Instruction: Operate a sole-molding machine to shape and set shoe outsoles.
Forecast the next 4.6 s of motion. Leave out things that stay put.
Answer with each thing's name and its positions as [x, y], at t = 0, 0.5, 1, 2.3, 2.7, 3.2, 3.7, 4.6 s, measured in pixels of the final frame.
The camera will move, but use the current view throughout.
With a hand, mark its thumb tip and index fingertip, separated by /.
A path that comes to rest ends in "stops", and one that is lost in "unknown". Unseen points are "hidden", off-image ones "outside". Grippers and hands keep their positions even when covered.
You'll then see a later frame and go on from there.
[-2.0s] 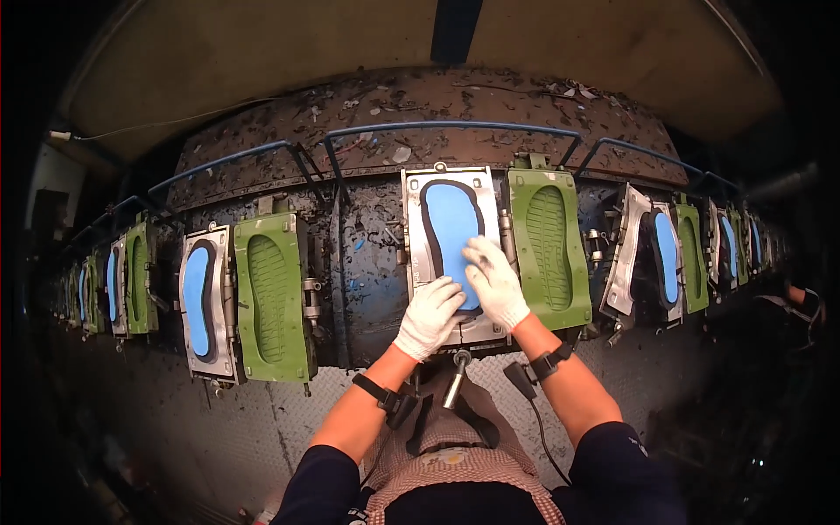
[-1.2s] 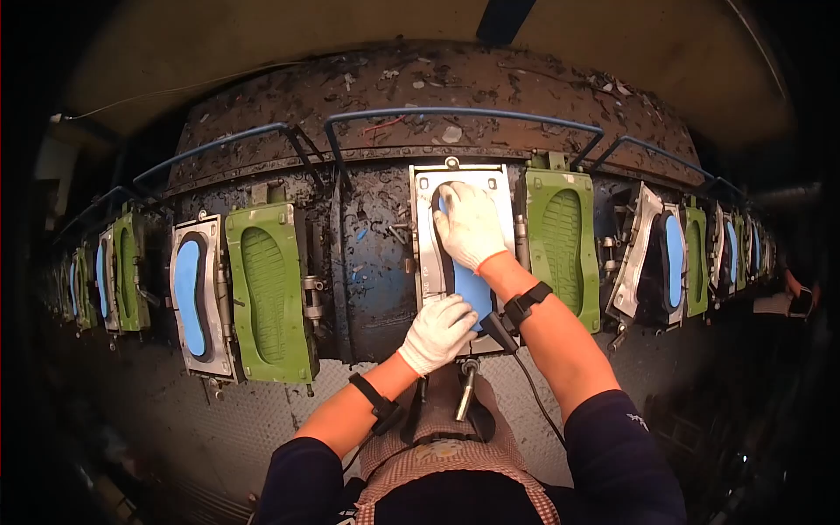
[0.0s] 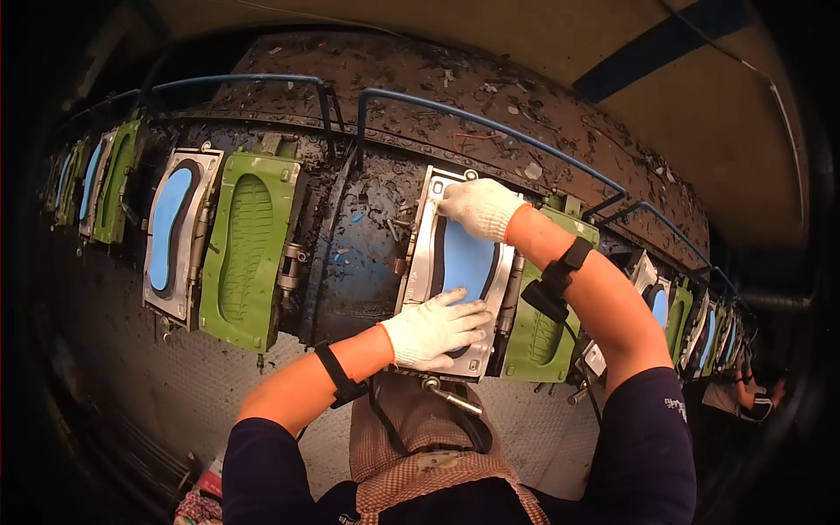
blue insole with black edge: [466, 266] [449, 274] stops
blue insole with black edge: [659, 308] [659, 308] [659, 308] [659, 308] [650, 329] [646, 330] [642, 338] [640, 327]
hinged silver mold frame: [639, 276] [639, 276] [639, 276] [624, 331] [640, 335] stops
left hand: [452, 361]/[482, 330] [360, 209]/[362, 208] [352, 265]/[356, 256] [610, 379]/[586, 348] [629, 365]/[634, 357] [627, 378]/[634, 366] [621, 384]/[634, 371] [629, 380]/[642, 363]
right hand: [462, 213]/[453, 208] [448, 202]/[449, 200] [523, 242]/[515, 248] [670, 327]/[682, 310] [637, 367]/[637, 357] [635, 349]/[636, 345] [636, 303]/[642, 293] [616, 416]/[607, 419]

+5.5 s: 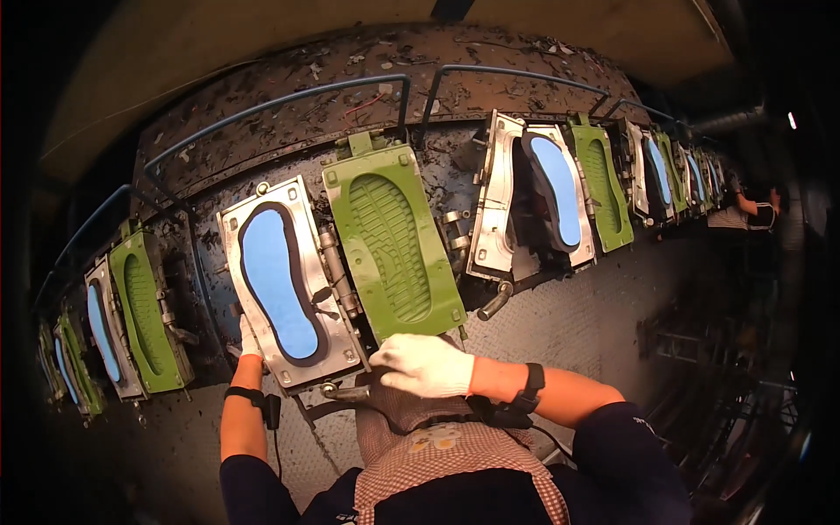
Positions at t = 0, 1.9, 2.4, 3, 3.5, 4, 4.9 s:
blue insole with black edge: [556, 188] [595, 199] [591, 206] [601, 192] [613, 198] stops
blue insole with black edge: [658, 171] [658, 171] [658, 171] [658, 171] [658, 171] [673, 172] [674, 180]
metal mold locking lever: [495, 302] [495, 302] [495, 302] [612, 288] stops
hinged silver mold frame: [637, 168] [637, 168] [637, 168] [637, 168] [637, 168] [637, 168] [663, 187]
left hand: [250, 308]/[262, 299] [580, 264]/[580, 245] [580, 263]/[584, 246] [597, 256]/[595, 227] [478, 232]/[471, 229] [643, 241]/[640, 221] [673, 228]/[656, 209]
right hand: [385, 382]/[379, 362] [584, 240]/[582, 234] [551, 170]/[548, 157] [592, 318]/[598, 312] [646, 275]/[641, 266] [662, 172]/[662, 167] [670, 189]/[670, 173]

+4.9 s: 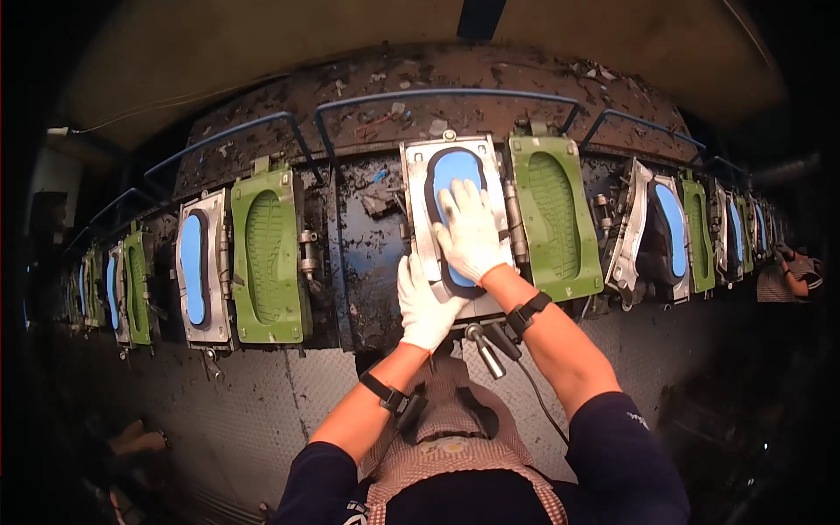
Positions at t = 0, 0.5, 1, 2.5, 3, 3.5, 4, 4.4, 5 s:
blue insole with black edge: [671, 230] [671, 230] [671, 230] [671, 230] [674, 209] [682, 235] stops
hinged silver mold frame: [629, 226] [629, 226] [629, 226] [629, 226] [629, 226] [646, 245] [664, 240] stops
left hand: [467, 305]/[420, 270] [461, 278]/[455, 272] [468, 310]/[469, 287] [342, 249]/[355, 243] [572, 303]/[570, 272] [652, 303]/[624, 283] [665, 287]/[669, 255] [673, 262]/[668, 264] [673, 296]/[679, 278]
right hand: [443, 233]/[449, 201] [465, 261]/[471, 263] [432, 182]/[446, 172] [598, 331]/[602, 318] [657, 213]/[660, 206] [664, 213]/[659, 210] [673, 244]/[668, 223] [673, 259]/[671, 260] [656, 210]/[657, 198]

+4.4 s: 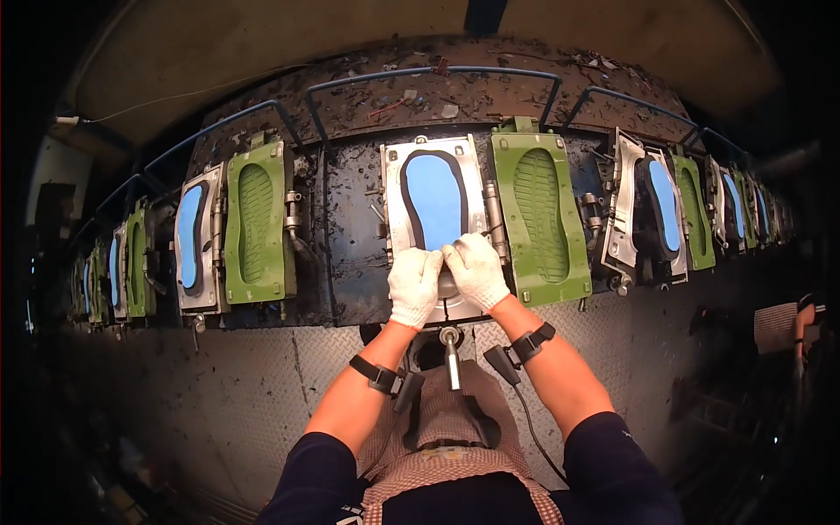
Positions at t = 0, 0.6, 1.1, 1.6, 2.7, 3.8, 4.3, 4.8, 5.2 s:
blue insole with black edge: [436, 210] [428, 208] [429, 207] [443, 216] [446, 227] [478, 212] stops
blue insole with black edge: [664, 205] [664, 205] [664, 205] [664, 205] [664, 205] [654, 211] [645, 211] [640, 205] [643, 220]
metal mold locking lever: [453, 362] [453, 362] [453, 362] [476, 342] [482, 338] [482, 338] hidden hidden hidden
hinged silver mold frame: [621, 203] [621, 203] [621, 203] [621, 203] [621, 203] [631, 218] [635, 215] stops
left hand: [438, 255]/[436, 259] [454, 304]/[458, 279] [461, 300]/[473, 282] [443, 294]/[484, 268] [448, 183]/[433, 163] [650, 276]/[618, 252] [657, 264]/[653, 230] [663, 239]/[657, 244] [671, 270]/[673, 250]
right hand: [443, 251]/[452, 253] [415, 188]/[419, 172] [441, 168]/[450, 154] [484, 362]/[484, 354] [567, 306]/[565, 294] [656, 193]/[650, 183] [661, 239]/[663, 214] [665, 232]/[662, 235] [653, 187]/[657, 181]

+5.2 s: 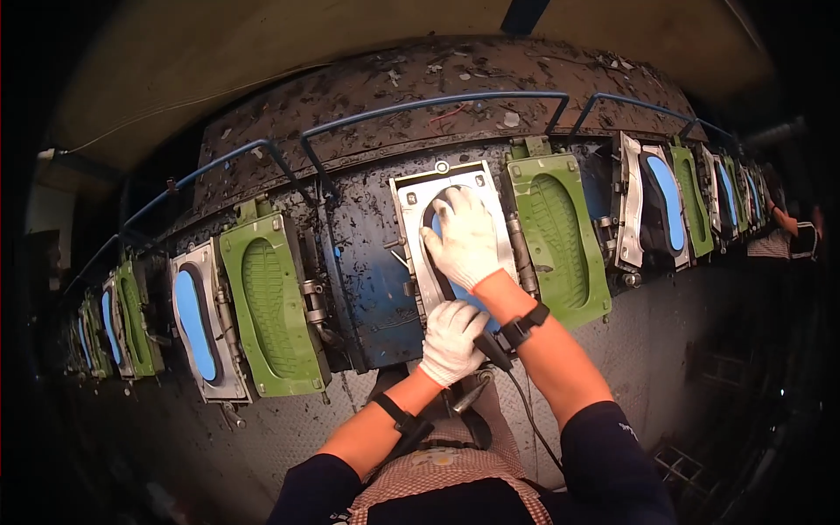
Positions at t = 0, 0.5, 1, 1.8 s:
metal mold locking lever: [471, 394] [471, 394] [493, 385] [500, 377]
left hand: [487, 337]/[484, 313] [479, 329]/[485, 311] [468, 322]/[510, 301] [372, 306]/[388, 313]
right hand: [438, 229]/[449, 216] [501, 275]/[501, 267] [492, 394]/[497, 391] [501, 396]/[498, 374]

